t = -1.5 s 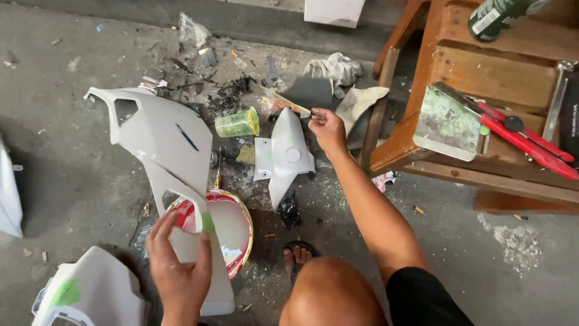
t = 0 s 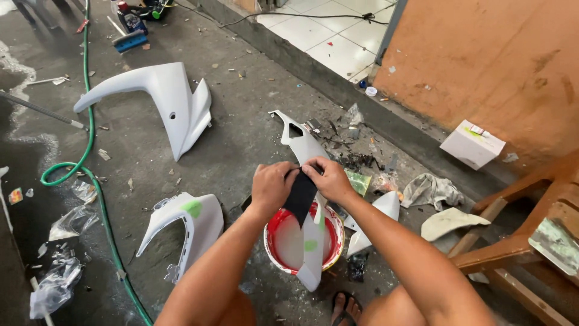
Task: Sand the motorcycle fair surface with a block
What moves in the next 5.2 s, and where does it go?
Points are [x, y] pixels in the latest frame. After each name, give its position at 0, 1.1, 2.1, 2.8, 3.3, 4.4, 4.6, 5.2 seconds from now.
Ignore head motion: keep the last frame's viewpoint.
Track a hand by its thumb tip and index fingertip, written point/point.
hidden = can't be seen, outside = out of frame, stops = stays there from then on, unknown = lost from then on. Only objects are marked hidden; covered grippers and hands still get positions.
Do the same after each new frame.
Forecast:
large dark sandpaper sheet: [299, 195] [285, 237] [287, 238] [286, 163] [280, 175] [282, 183] stops
left hand: [298, 171]/[298, 170] [300, 192]/[296, 191] [302, 209]/[301, 197] [255, 166]/[235, 175] [253, 161]/[252, 165] [257, 168]/[256, 174] stops
right hand: [303, 167]/[302, 165] [305, 187]/[306, 189] [315, 199]/[318, 199] [321, 167]/[328, 165] [304, 199]/[307, 196] [304, 199]/[302, 195] [300, 201]/[296, 199] [307, 209]/[304, 204]

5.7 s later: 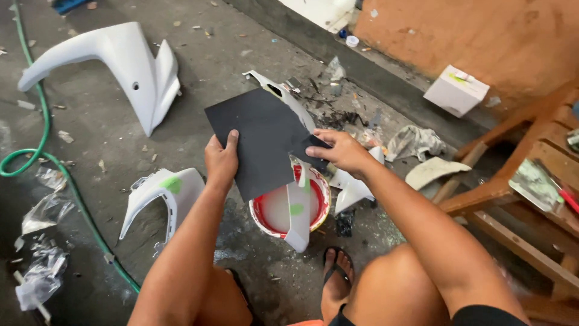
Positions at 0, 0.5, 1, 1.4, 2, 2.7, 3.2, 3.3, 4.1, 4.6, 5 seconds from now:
long white motorcycle fairing panel: [299, 186] [299, 186] [306, 141] [291, 136] [277, 138] [279, 138] [280, 135] stops
large dark sandpaper sheet: [258, 140] [375, 129] [373, 152] stops
small sandpaper piece used as a sanding pad: [312, 149] [400, 151] [341, 170] [299, 203] [303, 186] [288, 205] [285, 205] [287, 203] [285, 176] [279, 208] [280, 192]
left hand: [232, 128]/[235, 136] [291, 160]/[279, 153] [300, 187]/[291, 188] [270, 197]/[269, 204] [271, 211]/[253, 198] [297, 231]/[274, 198] [297, 230]/[271, 194] [294, 232]/[269, 193] [284, 230]/[264, 189] stops
right hand: [308, 153]/[313, 147] [396, 137]/[408, 138] [340, 181]/[339, 180] [302, 203]/[304, 194] [307, 189]/[303, 185] [285, 208]/[283, 191] [304, 228]/[282, 217] [298, 226]/[281, 219] [291, 195]/[279, 185] [284, 229]/[272, 220] [288, 208]/[274, 202]

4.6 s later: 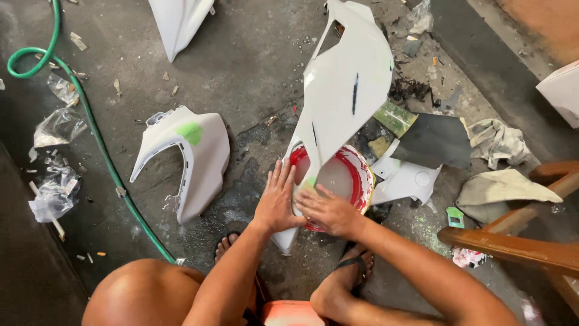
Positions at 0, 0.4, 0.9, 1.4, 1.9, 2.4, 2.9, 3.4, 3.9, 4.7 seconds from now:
small sandpaper piece used as a sanding pad: [307, 194] [312, 174] [305, 198] [307, 191] [317, 169] [316, 168] [306, 187] [301, 198] [304, 186] [314, 170]
right hand: [308, 220]/[296, 206] [318, 195]/[302, 184] [309, 220]/[296, 209] [305, 217]/[297, 203] [315, 192]/[306, 178] [318, 190]/[306, 177] [309, 207]/[297, 195] [304, 220]/[292, 208] [304, 208]/[297, 197] [316, 194]/[304, 179]

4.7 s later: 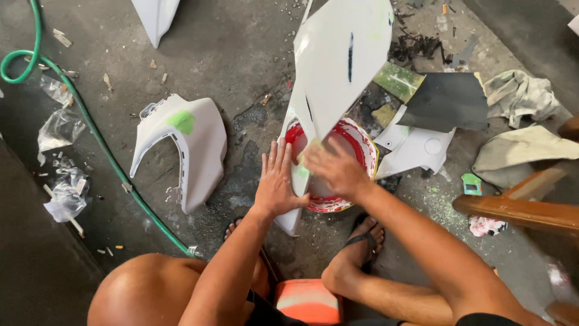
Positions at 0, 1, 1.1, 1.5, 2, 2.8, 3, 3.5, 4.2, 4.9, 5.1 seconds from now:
small sandpaper piece used as a sanding pad: [311, 149] [303, 172] [310, 148] [305, 176] [306, 161] [309, 148] [306, 155] [303, 171] [303, 160] [305, 160] [300, 178]
right hand: [315, 175]/[301, 161] [309, 190]/[297, 181] [312, 170]/[299, 160] [312, 200]/[298, 190] [310, 188]/[298, 175] [312, 171]/[300, 161] [316, 172]/[303, 166] [307, 190]/[294, 182] [306, 185]/[296, 173] [312, 181]/[299, 172] [304, 202]/[292, 192]

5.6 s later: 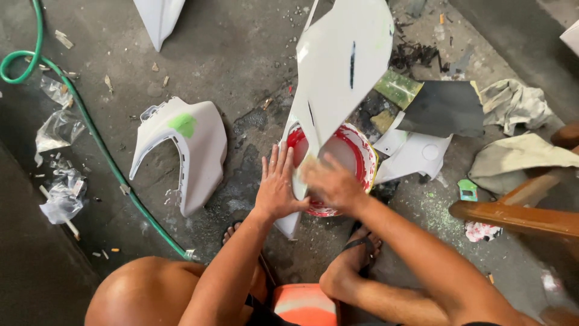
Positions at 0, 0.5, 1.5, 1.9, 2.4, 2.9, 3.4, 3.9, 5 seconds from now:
small sandpaper piece used as a sanding pad: [308, 164] [310, 158] [305, 182] [314, 153] [308, 159] [304, 167] stops
right hand: [310, 188]/[299, 178] [314, 178]/[303, 168] [310, 202]/[297, 192] [316, 175]/[304, 163] [314, 176]/[301, 166] [306, 184]/[294, 177] [310, 183]/[294, 176] [302, 188]/[292, 180] [304, 180]/[294, 176]

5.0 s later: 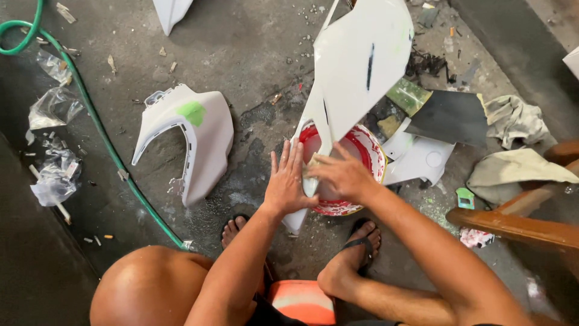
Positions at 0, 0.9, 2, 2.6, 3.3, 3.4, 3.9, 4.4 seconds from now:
small sandpaper piece used as a sanding pad: [315, 162] [320, 152] [320, 153] [347, 169] [344, 166] [339, 168] [340, 164] [343, 158]
left hand: [315, 202]/[301, 145] [317, 202]/[302, 144] [316, 202]/[301, 145] [318, 202]/[302, 146] [318, 197]/[309, 170] [318, 197]/[308, 170] [316, 196]/[305, 170] [317, 197]/[323, 166]
right hand: [315, 178]/[304, 173] [321, 165]/[312, 157] [320, 168]/[314, 160] [356, 165]/[348, 164] [350, 158]/[356, 153] [344, 156]/[349, 152] [345, 156]/[349, 156] [351, 156]/[349, 146]

